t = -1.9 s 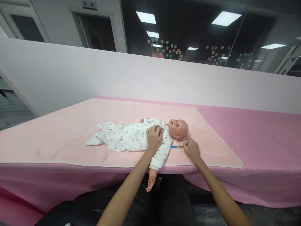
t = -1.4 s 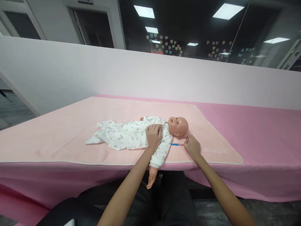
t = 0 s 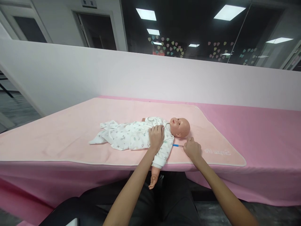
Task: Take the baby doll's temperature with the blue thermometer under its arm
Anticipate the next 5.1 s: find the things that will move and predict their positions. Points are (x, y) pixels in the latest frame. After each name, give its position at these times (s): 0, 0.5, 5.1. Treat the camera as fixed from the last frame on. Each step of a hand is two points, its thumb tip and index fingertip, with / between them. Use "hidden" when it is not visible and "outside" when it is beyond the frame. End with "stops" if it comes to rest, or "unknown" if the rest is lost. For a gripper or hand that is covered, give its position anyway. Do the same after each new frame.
left hand: (163, 128)/(163, 127) (162, 128)/(163, 126) (171, 132)/(171, 136)
right hand: (188, 143)/(188, 142) (184, 138)/(184, 137) (156, 132)/(152, 133)

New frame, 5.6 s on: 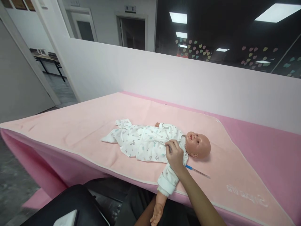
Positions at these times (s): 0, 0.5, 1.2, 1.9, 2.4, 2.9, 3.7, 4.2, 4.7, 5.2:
right hand: (169, 145)/(164, 145) (170, 144)/(166, 142) (171, 141)/(168, 140) (173, 144)/(168, 143) stops

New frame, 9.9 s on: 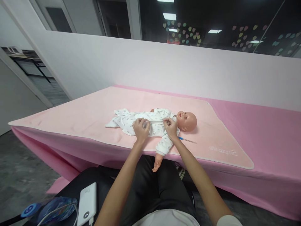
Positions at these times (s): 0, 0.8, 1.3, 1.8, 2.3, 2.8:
blue thermometer: (187, 140) (187, 140) (180, 128) (173, 119) (168, 112) hidden
white patterned baby onesie: (143, 123) (143, 123) (146, 120) (146, 121) (149, 123) (147, 124)
left hand: (148, 122)/(148, 122) (157, 113)/(157, 113) (162, 114)/(159, 119) (162, 123)/(162, 123) (160, 103)/(159, 105) (159, 116)/(160, 116)
right hand: (165, 122)/(163, 122) (190, 144)/(189, 142) (192, 133)/(189, 133) (185, 123)/(182, 123) (173, 115)/(170, 117) unknown

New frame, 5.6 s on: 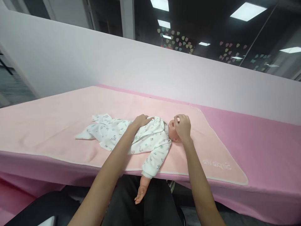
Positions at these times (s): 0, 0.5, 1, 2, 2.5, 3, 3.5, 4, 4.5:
left hand: (154, 118)/(148, 122) (153, 118)/(148, 120) (152, 118)/(148, 119) (153, 118)/(148, 120) (153, 118)/(148, 120) (153, 118)/(148, 120) (153, 117)/(151, 117) (166, 129)/(164, 127) (155, 116)/(156, 118)
right hand: (173, 122)/(171, 126) (183, 121)/(180, 123) unknown

